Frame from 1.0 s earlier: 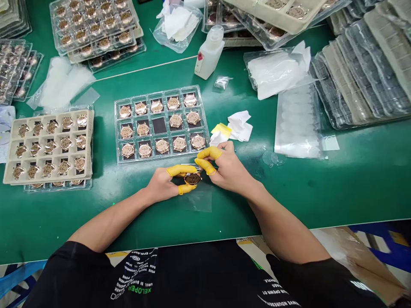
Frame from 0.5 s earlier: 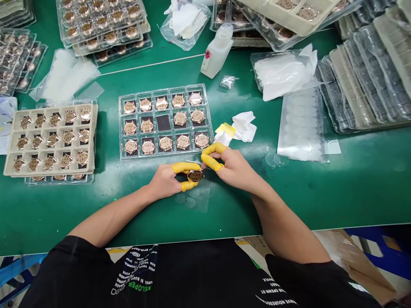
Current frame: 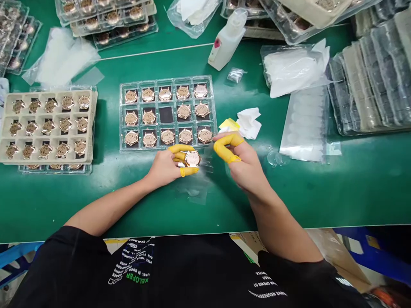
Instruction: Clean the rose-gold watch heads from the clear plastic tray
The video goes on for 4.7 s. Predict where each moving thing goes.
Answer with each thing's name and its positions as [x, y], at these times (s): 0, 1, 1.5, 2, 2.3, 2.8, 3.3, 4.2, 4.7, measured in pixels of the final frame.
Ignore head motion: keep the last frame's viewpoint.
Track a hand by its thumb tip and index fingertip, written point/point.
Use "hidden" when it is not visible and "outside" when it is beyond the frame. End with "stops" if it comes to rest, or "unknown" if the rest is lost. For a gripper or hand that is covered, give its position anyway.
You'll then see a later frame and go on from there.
small yellow cleaning cloth: [229, 125] [229, 125] [229, 125] [229, 125] [228, 130] [209, 155] [198, 158] [192, 164] [211, 158]
small crumpled white tissue: [226, 134] [226, 134] [226, 134] [268, 132] [268, 133] [270, 137] stops
right hand: [214, 148]/[213, 148] [197, 157]/[199, 159] [212, 144]/[215, 143] [262, 125]/[273, 111] [230, 133]/[233, 124] [209, 154]/[214, 154] [201, 161]/[197, 159] [204, 161]/[187, 160] [213, 157]/[205, 147]

